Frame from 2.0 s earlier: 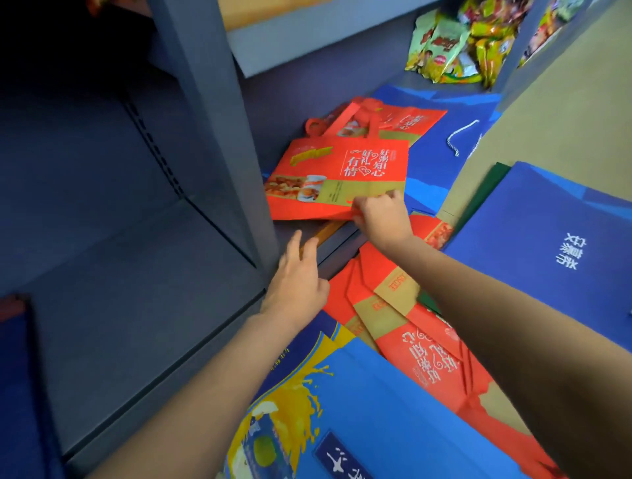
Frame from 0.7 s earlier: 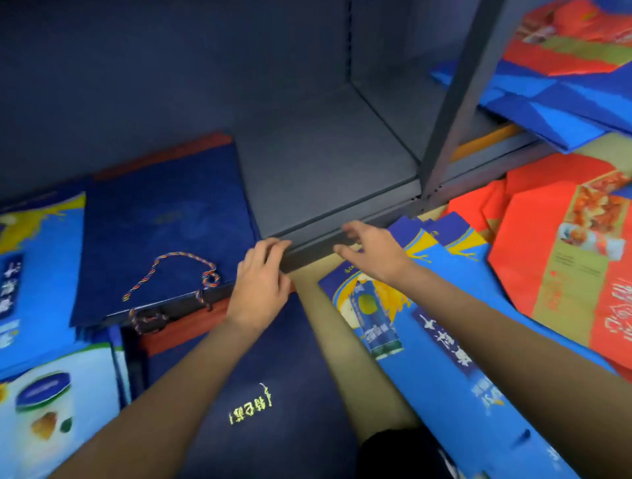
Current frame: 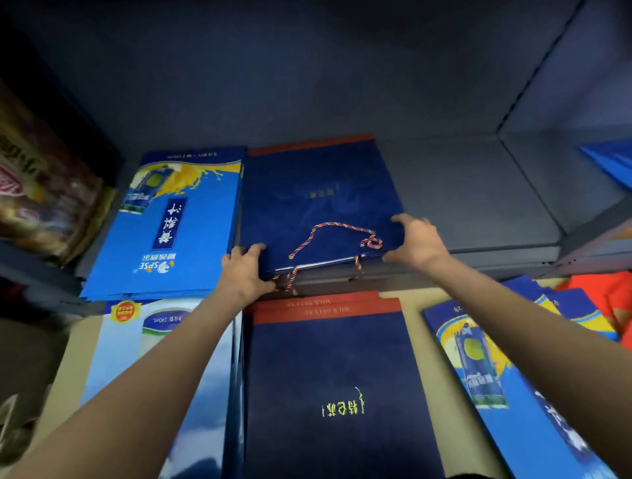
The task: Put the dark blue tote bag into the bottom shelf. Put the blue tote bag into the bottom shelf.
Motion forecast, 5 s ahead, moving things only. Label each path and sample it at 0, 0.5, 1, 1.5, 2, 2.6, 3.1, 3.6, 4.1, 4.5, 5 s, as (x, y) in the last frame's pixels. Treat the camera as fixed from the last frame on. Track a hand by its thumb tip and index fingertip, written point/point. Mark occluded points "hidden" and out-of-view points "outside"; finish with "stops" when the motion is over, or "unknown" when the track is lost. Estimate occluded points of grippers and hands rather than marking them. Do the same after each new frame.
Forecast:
stack of dark blue bags with striped cords: (336, 395) (336, 395) (336, 404) (322, 399) (384, 359) (346, 174) (324, 197) (324, 192) stops
bunch of blue pear juice bags: (538, 395) (538, 395) (538, 395) (538, 395) (538, 395) (538, 395) (538, 395) (538, 395) (555, 421) (534, 414) (572, 398)
left hand: (276, 284)/(260, 244) (255, 279)/(252, 240) (291, 418)/(274, 373) (272, 426)/(256, 383) (316, 417)/(277, 361) (251, 245)/(240, 226) (241, 278)/(228, 248) (394, 333)/(398, 288) (476, 336)/(432, 322) (465, 343)/(421, 326) (470, 349)/(412, 319)
right hand: (382, 258)/(389, 217) (379, 264)/(392, 233) (370, 399)/(402, 359) (376, 395)/(379, 344) (466, 382)/(458, 289) (419, 167)/(429, 153) (387, 288)/(387, 219) (495, 331)/(498, 269) (558, 350)/(594, 300) (516, 343)/(537, 291) (559, 311)/(556, 247)

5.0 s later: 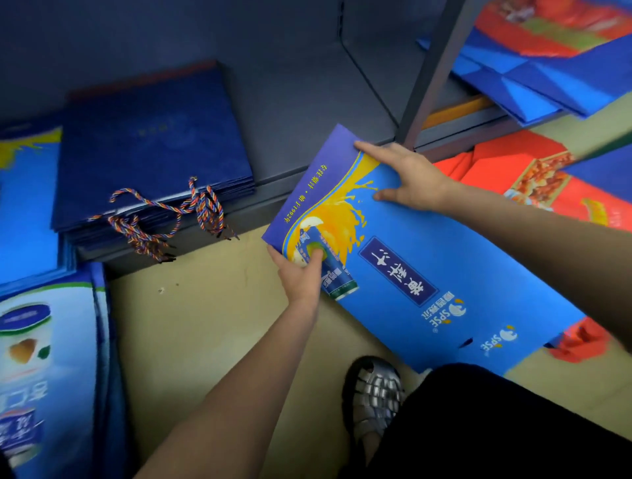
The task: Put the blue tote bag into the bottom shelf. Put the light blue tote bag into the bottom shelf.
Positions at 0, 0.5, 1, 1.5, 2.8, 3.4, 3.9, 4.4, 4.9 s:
bunch of blue pear juice bags: (405, 267) (231, 213) (37, 212) (8, 231) (10, 188) (3, 181) stops
stack of light blue almond drink bags: (39, 380) (39, 380) (39, 380) (39, 380) (39, 380) (64, 394) (191, 352) (196, 368) (182, 331)
left hand: (319, 252)/(273, 242) (45, 249)/(6, 221) outside outside outside (16, 417)/outside (128, 398)/(109, 366) (151, 369)/(151, 368) (159, 368)/(162, 351)
right hand: (372, 196)/(359, 139) (121, 102)/outside outside (19, 368)/outside (24, 281)/outside (86, 392)/(110, 333) (231, 364)/(235, 317) (239, 353)/(228, 306) (215, 317)/(152, 258)

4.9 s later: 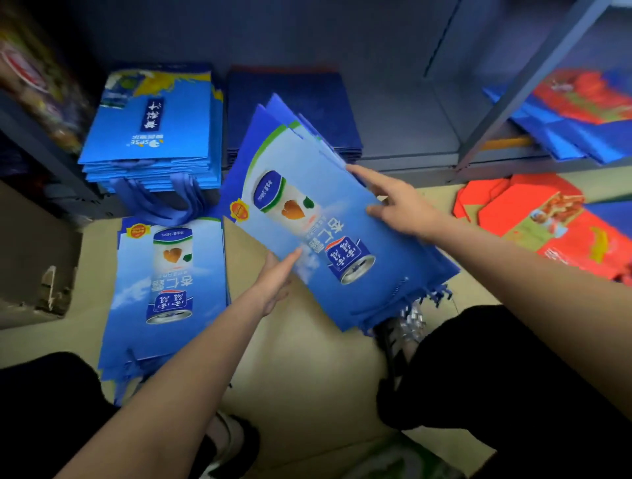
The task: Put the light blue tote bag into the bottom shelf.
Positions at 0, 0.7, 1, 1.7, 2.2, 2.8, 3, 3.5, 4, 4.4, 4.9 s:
stack of light blue almond drink bags: (331, 222) (429, 116) (407, 128) (392, 121) (393, 121) (393, 117) (399, 114) (395, 108) stops
stack of light blue almond drink bags: (168, 286) (168, 286) (168, 286) (168, 286) (168, 286) (168, 286) (168, 286) (168, 286) (182, 285) (281, 270) (404, 200)
left hand: (299, 249)/(287, 248) (388, 123)/(389, 115) (411, 160)/(397, 134) (394, 174)/(399, 130) (397, 196)/(410, 139) (385, 166)/(399, 136) (350, 173)/(356, 159) (162, 255)/(139, 237) (153, 275)/(137, 281) (267, 252)/(239, 244) (379, 171)/(347, 177)
right hand: (371, 208)/(346, 164) (473, 94)/(469, 84) (437, 128)/(437, 111) (432, 170)/(423, 119) (422, 208)/(422, 145) (413, 172)/(412, 129) (393, 162)/(390, 124) (222, 232)/(227, 197) (195, 267)/(228, 240) (301, 249)/(324, 246) (437, 165)/(435, 173)

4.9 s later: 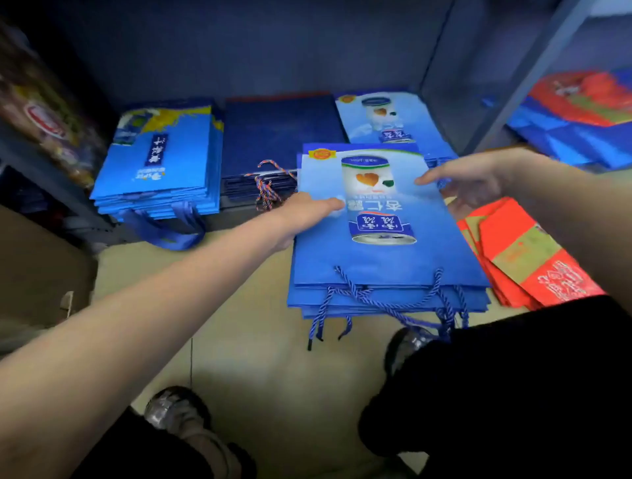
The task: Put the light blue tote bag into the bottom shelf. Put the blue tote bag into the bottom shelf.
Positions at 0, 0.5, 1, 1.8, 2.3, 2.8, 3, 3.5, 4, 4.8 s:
stack of light blue almond drink bags: (390, 120) (390, 120) (390, 120) (390, 120) (403, 199) (403, 183) (400, 190) (398, 190) hidden hidden
stack of light blue almond drink bags: (380, 222) (404, 121) (391, 125) (397, 129) (401, 132) (390, 119) (389, 129) (389, 128) (394, 146) (394, 146)
left hand: (350, 197)/(329, 200) (380, 108)/(367, 114) (390, 176)/(368, 136) (385, 181)/(380, 135) (383, 185)/(382, 139) (384, 176)/(370, 132) (384, 181)/(373, 133) (369, 178)/(378, 132) (405, 164)/(420, 142) (526, 241)/(528, 220)
right hand: (415, 186)/(415, 193) (434, 79)/(438, 74) (433, 178)/(425, 128) (427, 182)/(434, 132) (432, 183)/(447, 147) (426, 155)/(439, 118) (426, 171)/(435, 133) (437, 178)/(433, 128) (483, 197)/(486, 149) (569, 262)/(610, 246)

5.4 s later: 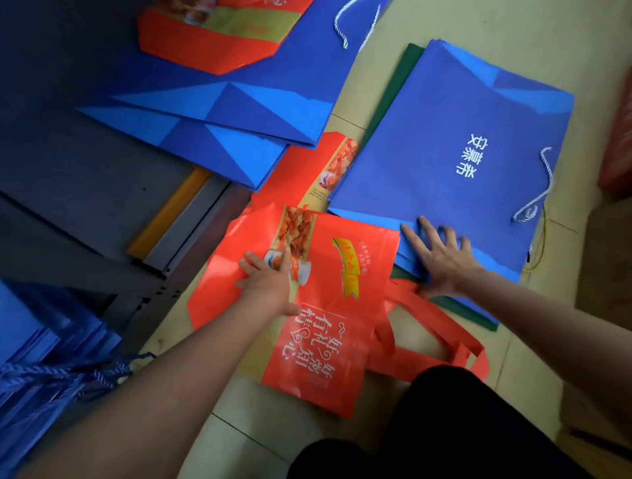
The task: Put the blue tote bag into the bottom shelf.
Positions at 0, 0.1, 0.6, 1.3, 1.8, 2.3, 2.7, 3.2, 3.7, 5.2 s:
red tote bag with gold stripe: (311, 301) (317, 295) (333, 257) (338, 265) (314, 285) (322, 283) (320, 274) stops
red tote bag with gold stripe: (222, 28) (222, 28) (222, 28) (222, 28) (222, 28) (222, 28) (222, 28) (222, 28) (238, 11) (267, 12)
blue geometric bags with white cords: (247, 94) (247, 94) (247, 94) (247, 94) (247, 94) (247, 94) (247, 94) (263, 74) (327, 41) (532, 30)
pile of blue geometric and green bags: (459, 163) (463, 156) (466, 125) (474, 121) (478, 121) (500, 79) (507, 68) stops
left hand: (300, 308)/(283, 243) (308, 301)/(291, 237) (335, 258)/(373, 221) (395, 232)/(388, 172) (365, 263)/(388, 216) (360, 230)/(372, 202) (323, 161)/(338, 138) (234, 183)/(189, 151) (266, 115)/(223, 130) (311, 106)/(315, 72)
right hand: (414, 292)/(406, 221) (416, 278)/(413, 216) (426, 211)/(432, 177) (433, 240)/(429, 215) (425, 230)/(423, 177) (433, 175)/(430, 154) (354, 123)/(355, 107) (250, 142)/(272, 108) (387, 105)/(420, 61) (406, 136)/(400, 114)

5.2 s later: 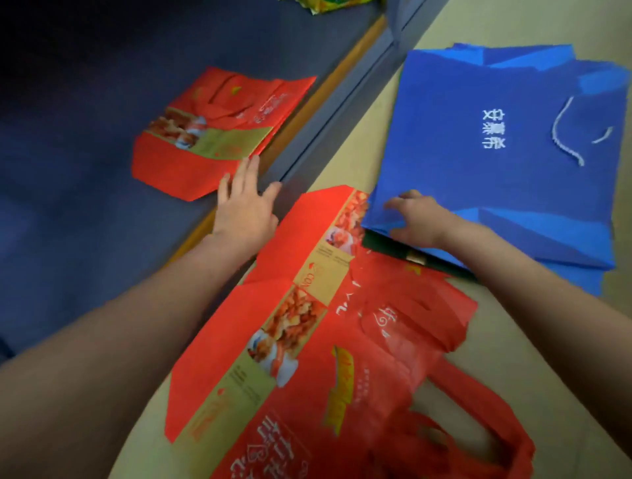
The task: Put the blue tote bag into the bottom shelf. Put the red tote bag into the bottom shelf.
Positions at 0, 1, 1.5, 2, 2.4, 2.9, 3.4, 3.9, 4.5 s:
red tote bag with gold stripe: (212, 133) (186, 133) (193, 131) (101, 120) (287, 371) (339, 362) (258, 432) (238, 452) (253, 449)
blue geometric bags with white cords: (499, 143) (385, 223) stops
left hand: (268, 213)/(274, 177) (188, 181)/(191, 192) (171, 232)/(148, 222) (93, 178)/(108, 191) (228, 332)/(220, 297) (230, 383)/(210, 342) (191, 414)/(166, 402) (259, 427)/(245, 351) (255, 441)/(226, 351)
right hand: (387, 234)/(382, 205) (208, 192)/(211, 167) (188, 198)/(183, 171) (164, 135)/(119, 136) (242, 391)/(244, 362) (307, 288)/(313, 243) (292, 364)/(312, 306) (355, 321)/(348, 296) (379, 336)/(375, 274)

